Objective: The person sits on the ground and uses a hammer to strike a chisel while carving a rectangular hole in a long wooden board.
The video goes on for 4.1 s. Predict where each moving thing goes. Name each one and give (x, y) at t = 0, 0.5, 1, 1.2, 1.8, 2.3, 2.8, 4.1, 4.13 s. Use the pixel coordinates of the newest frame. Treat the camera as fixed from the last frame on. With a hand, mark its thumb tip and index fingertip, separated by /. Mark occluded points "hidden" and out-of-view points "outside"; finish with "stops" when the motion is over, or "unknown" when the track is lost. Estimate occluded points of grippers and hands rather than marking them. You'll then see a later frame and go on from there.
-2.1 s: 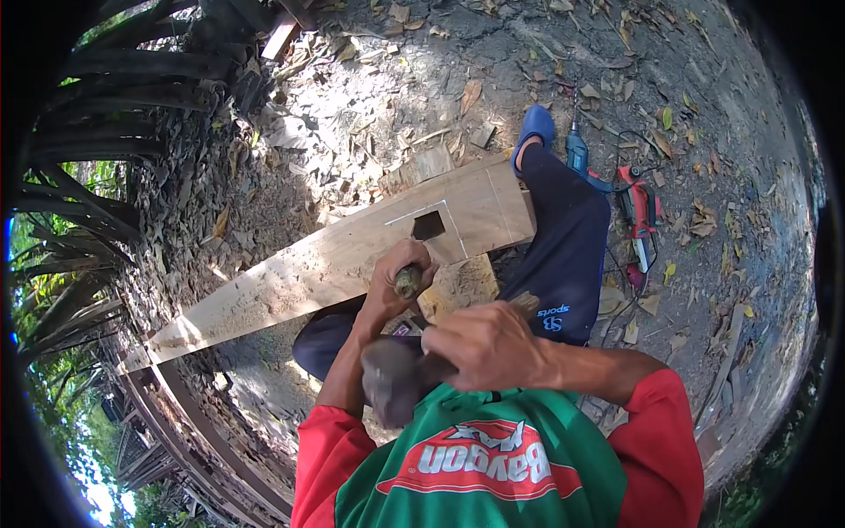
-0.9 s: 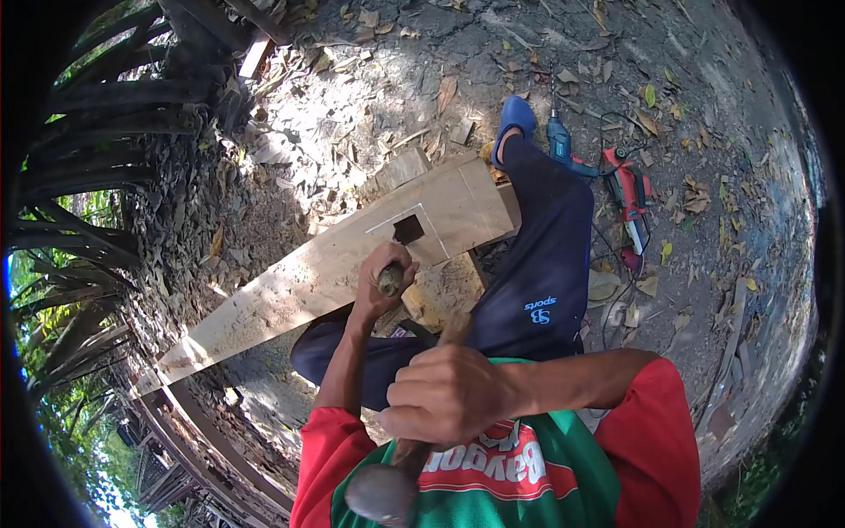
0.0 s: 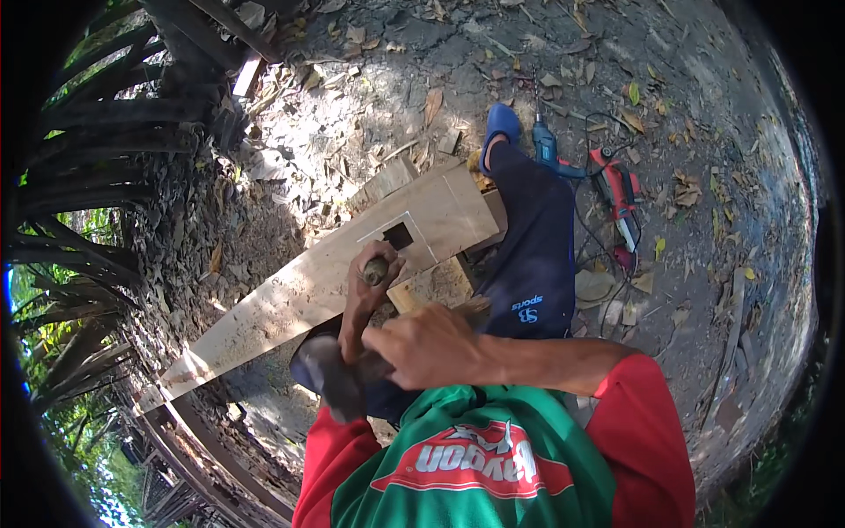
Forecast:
short-handled steel sledge hammer: (338, 378) (343, 346) (418, 279) (468, 282) (469, 284) (482, 298) (466, 324) (352, 219) (351, 222)
wood chisel with round handle: (376, 269) (369, 267) (377, 261) (377, 268) (393, 308) (403, 273) (401, 276) (373, 224) (374, 222)
left hand: (402, 263)/(391, 262) (395, 261)/(384, 260) (403, 256)/(394, 254) (397, 258)/(384, 260) (429, 312)/(404, 299) (440, 291)/(426, 283) (435, 280)/(419, 277) (402, 220)/(387, 210) (399, 223)/(385, 212)
right hand: (386, 372)/(383, 350) (391, 345)/(388, 323) (447, 304)/(453, 294) (490, 307)/(497, 296) (488, 315)/(500, 302) (493, 335)/(510, 322) (473, 354)/(480, 329) (393, 267)/(400, 241) (387, 274)/(394, 246)

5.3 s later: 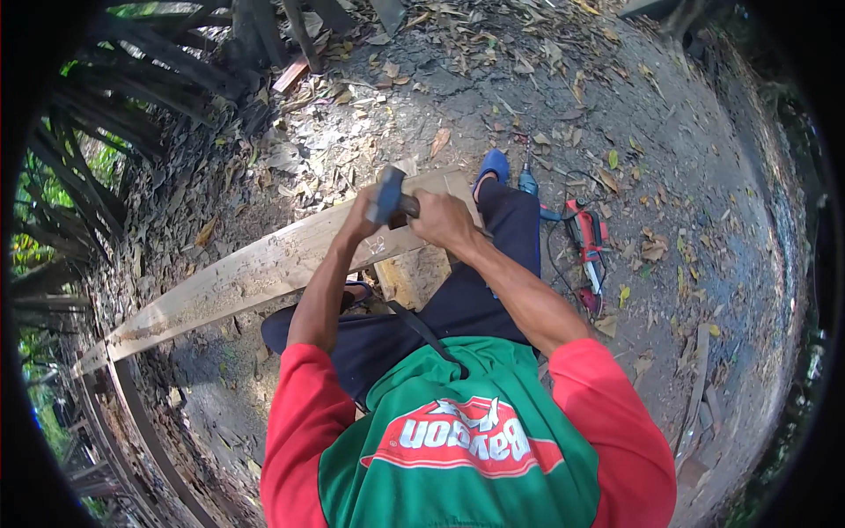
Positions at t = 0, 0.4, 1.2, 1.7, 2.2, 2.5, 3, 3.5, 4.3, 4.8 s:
short-handled steel sledge hammer: (388, 198) (367, 191) (366, 178) (397, 204) (486, 218) (465, 188) (411, 179) (406, 185) (396, 183) (490, 246)
wood chisel with round handle: hidden hidden hidden hidden (396, 236) (387, 192) hidden hidden (375, 211) (320, 186)
left hand: (397, 208)/(401, 193) (390, 199)/(386, 180) (394, 205)/(395, 184) (401, 225)/(399, 215) (410, 239)/(400, 234) (410, 203)/(398, 200) (410, 204)/(407, 203) (398, 206)/(397, 180) (392, 216)/(391, 202) (324, 171)/(317, 166)
right hand: (409, 216)/(414, 202) (391, 211)/(395, 187) (396, 204)/(399, 190) (414, 231)/(416, 222) (482, 251)/(486, 254) (465, 226)/(471, 223) (425, 221)/(430, 213) (410, 207)/(416, 195) (404, 211)/(412, 208) (494, 272)/(498, 269)

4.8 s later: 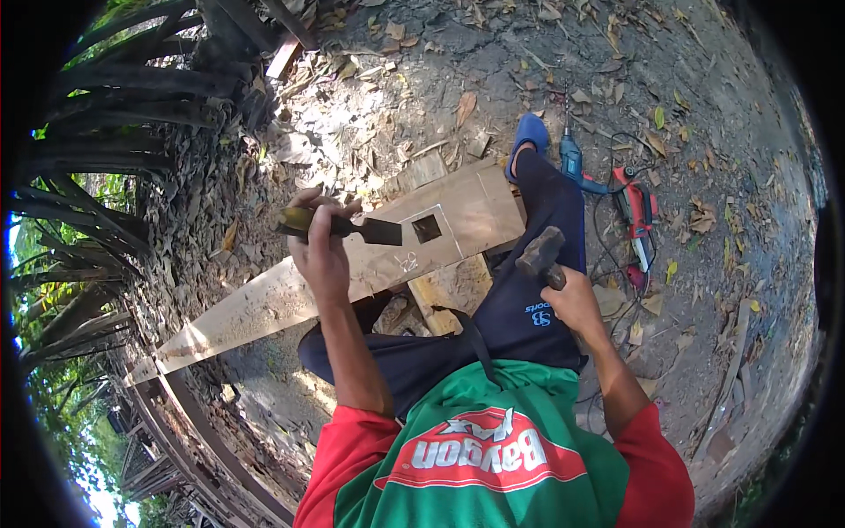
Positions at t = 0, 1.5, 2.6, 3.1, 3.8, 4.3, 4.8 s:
short-handled steel sledge hammer: (543, 256) (448, 322) (392, 325) (356, 349) (367, 380) (356, 397) (496, 316)
wood chisel with round handle: (337, 227) (416, 270) (404, 274) (403, 260) (412, 275) (404, 255) (424, 263)
left hand: (338, 209)/(329, 200) (437, 285)/(428, 277) (431, 265)/(423, 262) (428, 258)/(420, 254) (437, 262)/(429, 258) (428, 253)/(421, 248) (439, 256)/(427, 252)
right hand: (547, 289)/(551, 282) (478, 341)/(483, 321) (434, 329)/(433, 305) (412, 339)/(409, 319) (424, 349)/(427, 331) (405, 347)/(405, 323) (513, 334)/(520, 320)

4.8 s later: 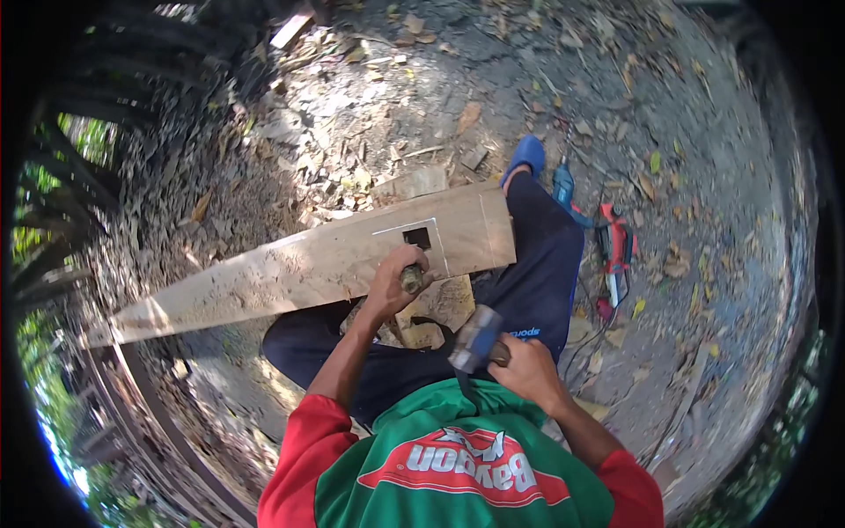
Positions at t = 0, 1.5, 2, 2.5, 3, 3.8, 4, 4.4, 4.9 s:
short-handled steel sledge hammer: (478, 342) (547, 311) (545, 311) (544, 311) (544, 305) (533, 291) (537, 289) (631, 327) (441, 213)
wood chisel with round handle: (412, 279) (342, 294) (345, 294) (338, 297) (340, 293) (423, 215) (425, 212) (433, 217) (409, 217)
left hand: (428, 273)/(418, 268) (370, 277)/(357, 284) (375, 277)/(360, 283) (368, 279)/(354, 283) (368, 277)/(356, 280) (449, 231)/(428, 227) (450, 230)/(431, 224) (458, 231)/(437, 226) (439, 226)/(429, 220)
right hand: (493, 362)/(500, 348) (538, 333)/(549, 331) (536, 330)/(546, 332) (537, 331)/(546, 333) (538, 327)/(547, 332) (522, 329)/(534, 327) (516, 335)/(528, 332) (549, 373)/(562, 340) (453, 263)/(468, 242)

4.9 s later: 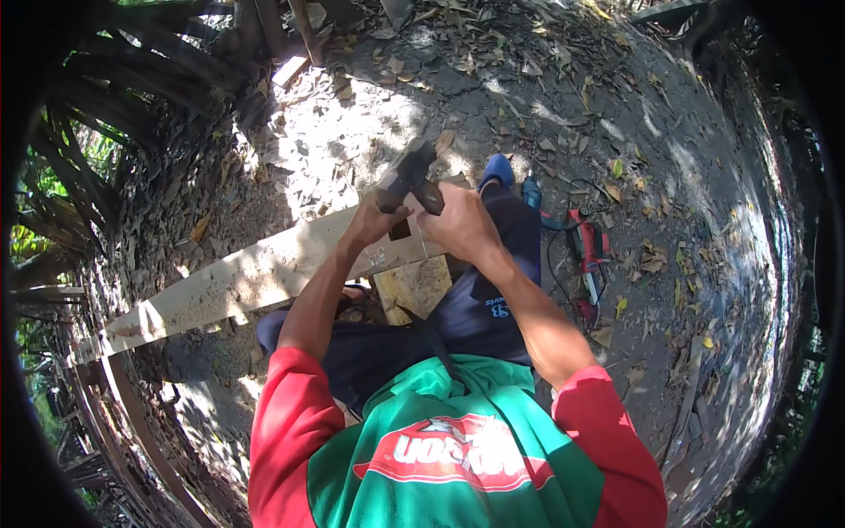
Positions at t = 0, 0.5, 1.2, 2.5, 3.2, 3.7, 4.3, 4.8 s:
short-handled steel sledge hammer: (409, 177) (383, 216) (506, 175) (419, 189) (535, 170) (521, 266) (512, 258) (482, 153)
wood chisel with round handle: (387, 203) (392, 202) (399, 201) hidden (392, 216) (394, 224) (354, 193) (392, 211)
left hand: (412, 209)/(404, 206) (404, 224)/(406, 214) (418, 211)/(403, 210) (407, 224)/(405, 217) (415, 228)/(407, 222) (415, 230)/(402, 227) (373, 192)/(353, 194) (412, 219)/(400, 217)
right hand: (421, 214)/(433, 202) (410, 243)/(417, 231) (463, 220)/(474, 201) (406, 220)/(413, 201) (490, 176)/(490, 165) (517, 294)/(522, 292) (512, 283)/(512, 282) (465, 203)/(466, 183)

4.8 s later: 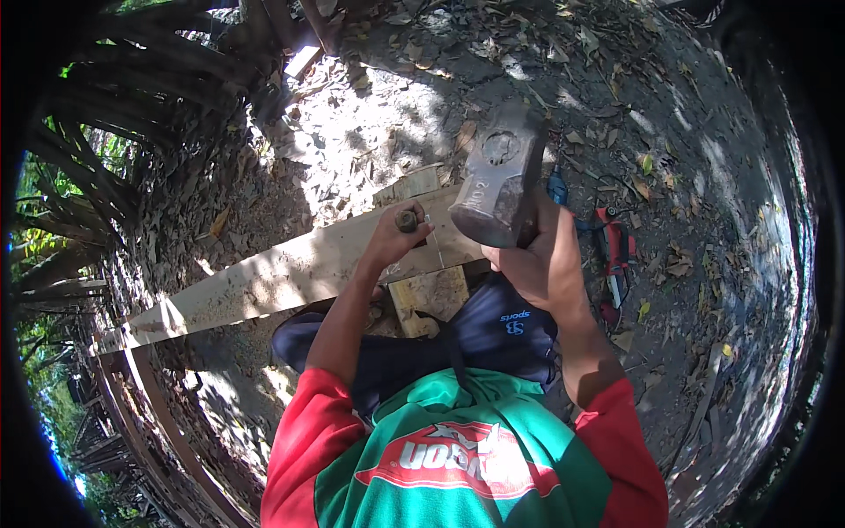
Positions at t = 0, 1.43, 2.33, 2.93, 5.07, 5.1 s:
short-handled steel sledge hammer: (502, 178) (789, 139) (536, 265) (510, 222) (544, 261) (544, 260)
wood chisel with round handle: (408, 220) (416, 226) (329, 242) (405, 240) (326, 248) (326, 246)
left hand: (429, 228)/(416, 226) (434, 231)/(424, 228) (352, 233)/(337, 239) (427, 247)/(416, 242) (337, 251)/(332, 252) (337, 250)/(332, 251)

